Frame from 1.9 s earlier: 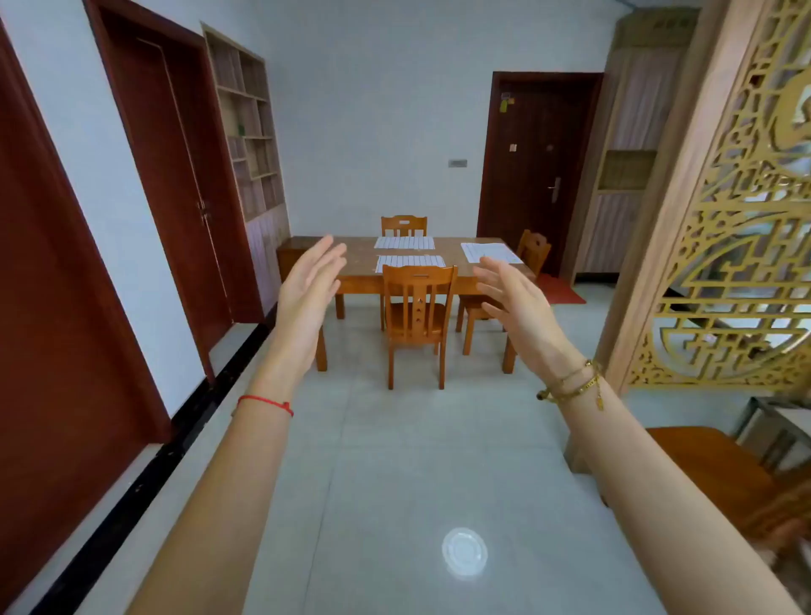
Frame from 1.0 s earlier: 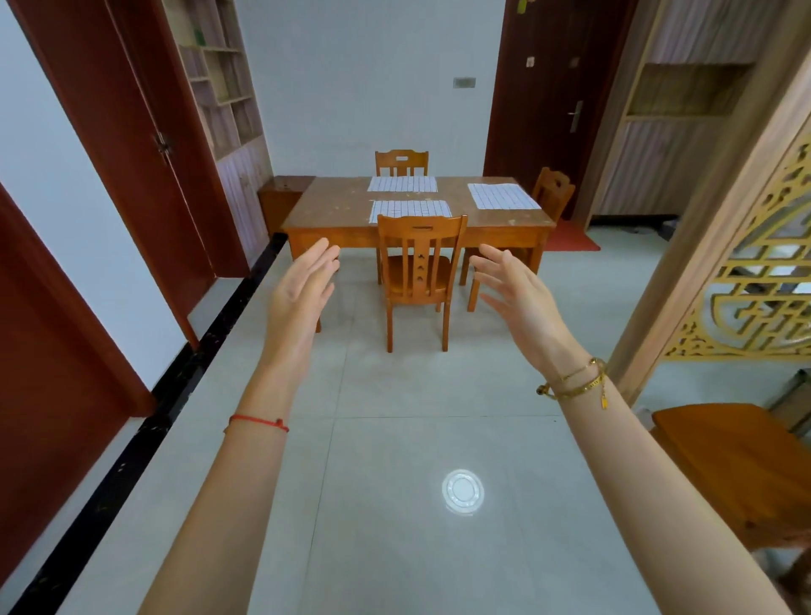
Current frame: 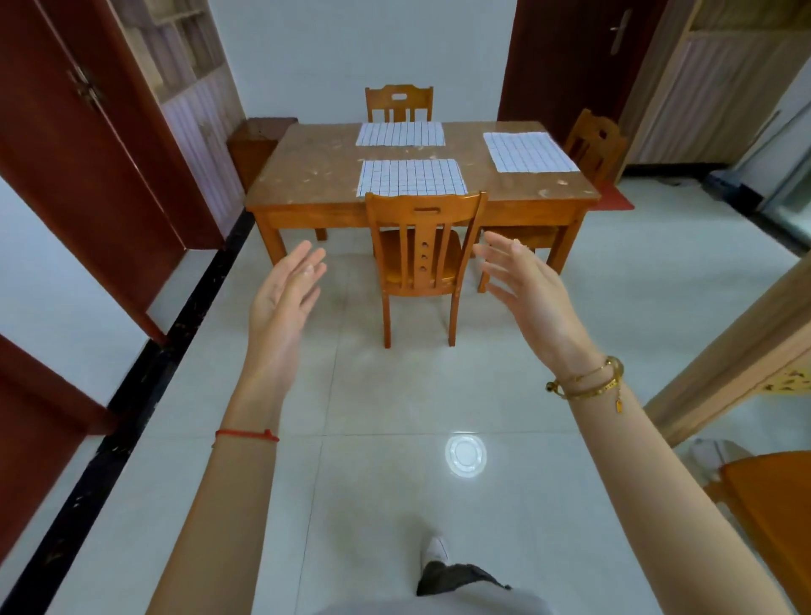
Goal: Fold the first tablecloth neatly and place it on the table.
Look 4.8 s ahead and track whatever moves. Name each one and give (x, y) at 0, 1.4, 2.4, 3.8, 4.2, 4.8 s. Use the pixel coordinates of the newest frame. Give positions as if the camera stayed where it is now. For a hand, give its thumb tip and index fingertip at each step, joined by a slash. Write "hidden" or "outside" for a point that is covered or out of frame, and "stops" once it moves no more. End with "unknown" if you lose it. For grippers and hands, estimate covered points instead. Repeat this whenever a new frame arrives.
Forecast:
left hand: (307, 268)/(307, 246) (353, 105)/(353, 100) (371, 96)/(370, 94) (365, 173)/(357, 172) (368, 186)/(355, 186) (362, 179)/(359, 181)
right hand: (513, 237)/(486, 233) (446, 96)/(434, 99) (441, 84)/(431, 89) (375, 140)/(376, 145) (369, 153)/(368, 154) (378, 148)/(378, 147)

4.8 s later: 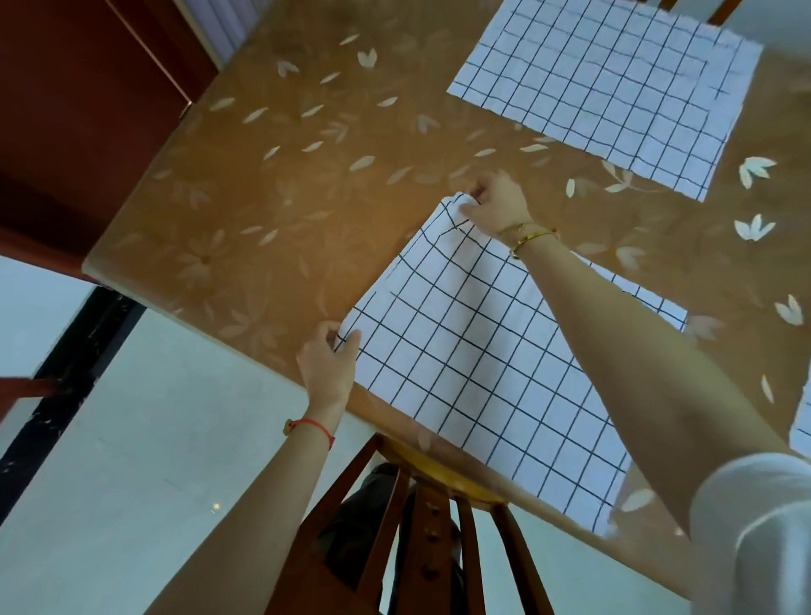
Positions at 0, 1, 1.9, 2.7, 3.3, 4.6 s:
white grid-patterned tablecloth: (504, 355) (636, 223) outside (550, 333) (551, 319) (532, 340)
left hand: (358, 331)/(348, 333) outside unknown
right hand: (467, 204)/(469, 201) outside unknown

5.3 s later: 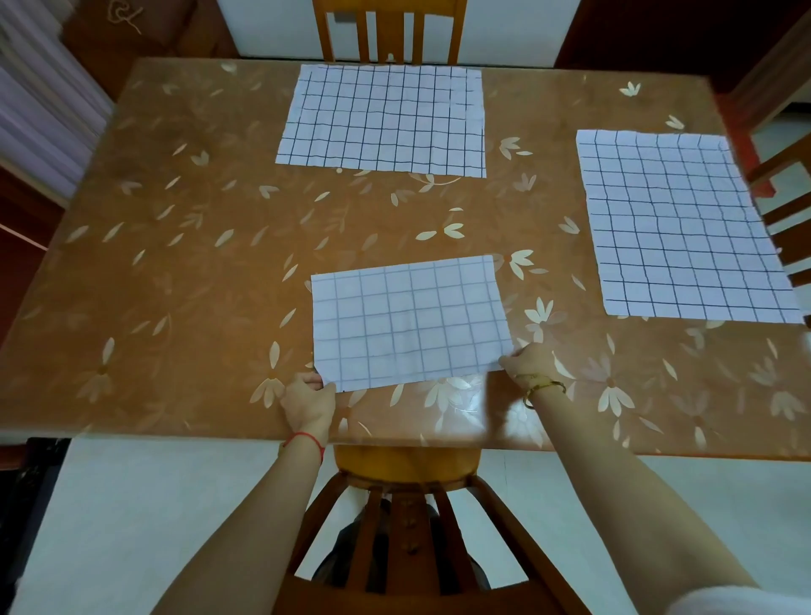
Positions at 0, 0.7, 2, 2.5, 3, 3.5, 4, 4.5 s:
white grid-patterned tablecloth: (411, 323) (398, 342) (399, 364) stops
left hand: (331, 382)/(320, 379) (313, 403)/(307, 393) (310, 413)/(303, 405) (322, 355)/(322, 313) (324, 341)/(319, 302) (324, 333)/(322, 297) (324, 332)/(324, 298) (320, 344)/(303, 313)
right hand: (509, 363)/(519, 371) (502, 387)/(513, 393) (488, 398)/(505, 407) (414, 337)/(414, 314) (356, 323)/(349, 294) (364, 320)/(364, 294) (454, 321)/(470, 300) (451, 319)/(447, 304)

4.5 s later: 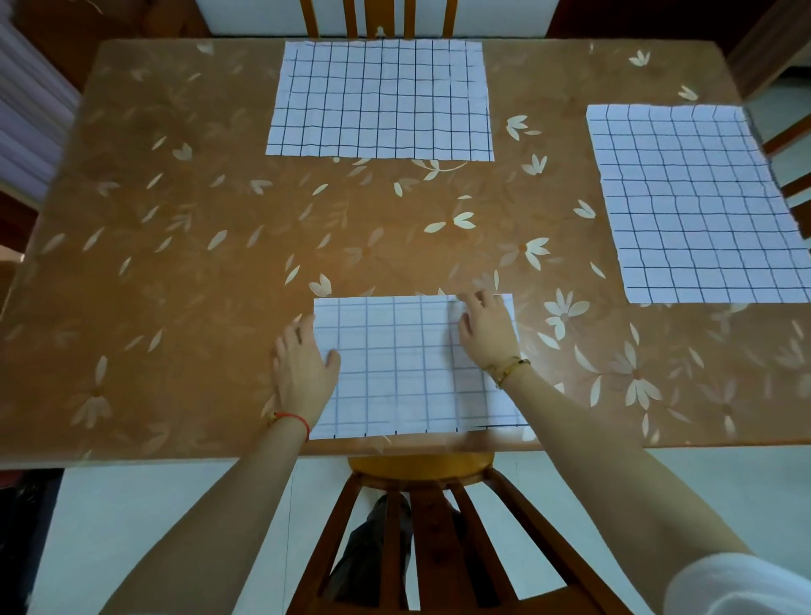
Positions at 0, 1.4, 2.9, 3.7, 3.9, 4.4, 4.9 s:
white grid-patterned tablecloth: (417, 364) (414, 365) (427, 370) (449, 367) (449, 363) (443, 357) (445, 355)
left hand: (331, 352)/(310, 320) (320, 387)/(304, 373) (407, 390)/(403, 386) (409, 397)/(412, 370) (408, 403)/(413, 371) (399, 393)/(403, 358) (395, 331)/(385, 300)
right hand: (469, 318)/(462, 301) (428, 330)/(415, 325) (432, 324)/(404, 347) (490, 350)/(490, 360) (488, 343)/(499, 354) (482, 336)/(493, 343) (486, 327)/(494, 333)

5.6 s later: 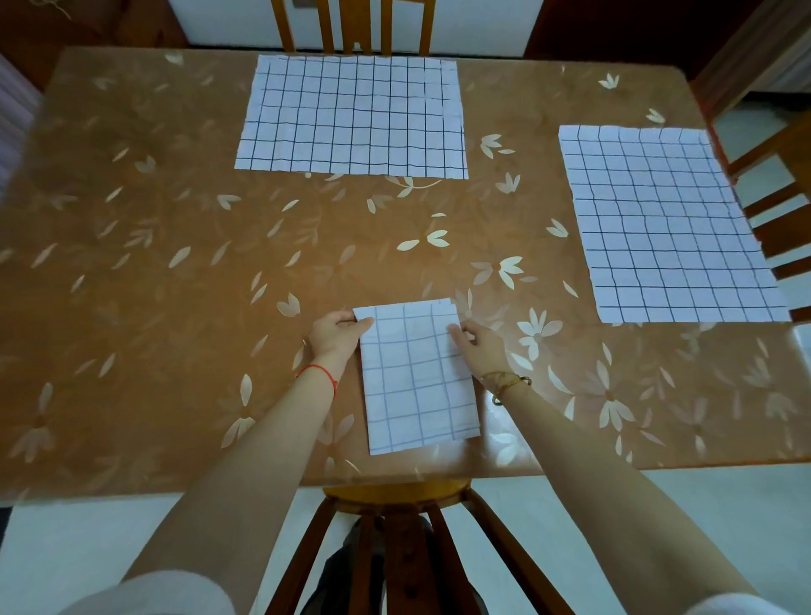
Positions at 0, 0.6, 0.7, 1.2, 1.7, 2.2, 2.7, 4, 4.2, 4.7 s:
left hand: (373, 323)/(364, 321) (368, 311)/(367, 311) (369, 309)/(368, 309) (368, 333)/(356, 319) (365, 348)/(367, 315) (364, 382)/(364, 345) (367, 450)/(362, 413) (366, 320)/(367, 308) (369, 322)/(363, 304) (370, 310)/(366, 305)
right hand: (452, 326)/(465, 349) (453, 313)/(465, 307) (449, 304)/(461, 303) (462, 315)/(468, 324) (408, 332)/(394, 317) (391, 334)/(378, 314) (396, 342)/(384, 312) (455, 328)/(467, 317) (455, 318)/(464, 315) (458, 309)/(461, 297)

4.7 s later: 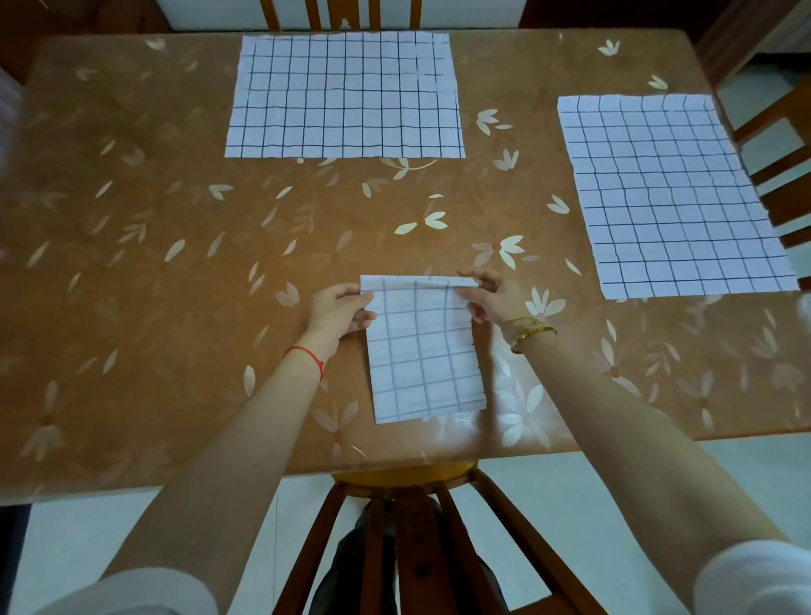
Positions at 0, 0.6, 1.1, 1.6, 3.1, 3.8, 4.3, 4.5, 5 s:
white grid-patterned tablecloth: (423, 347) (424, 356) (423, 362) (426, 366) (423, 370) (426, 367) (429, 379) (433, 366) (441, 376)
left hand: (370, 297)/(365, 292) (371, 337)/(368, 322) (343, 342)/(362, 337) (375, 373)/(367, 375) (378, 388)/(381, 351) (385, 352)/(390, 326) (402, 368)/(405, 360) (402, 366)/(407, 358) (410, 406)/(402, 379)
right hand: (458, 292)/(461, 279) (464, 315)/(469, 318) (480, 334)/(462, 333) (471, 352)/(478, 337) (444, 362)/(437, 335) (476, 375)/(476, 363) (476, 372)/(473, 359) (474, 371)/(485, 361) (474, 376)/(456, 371)

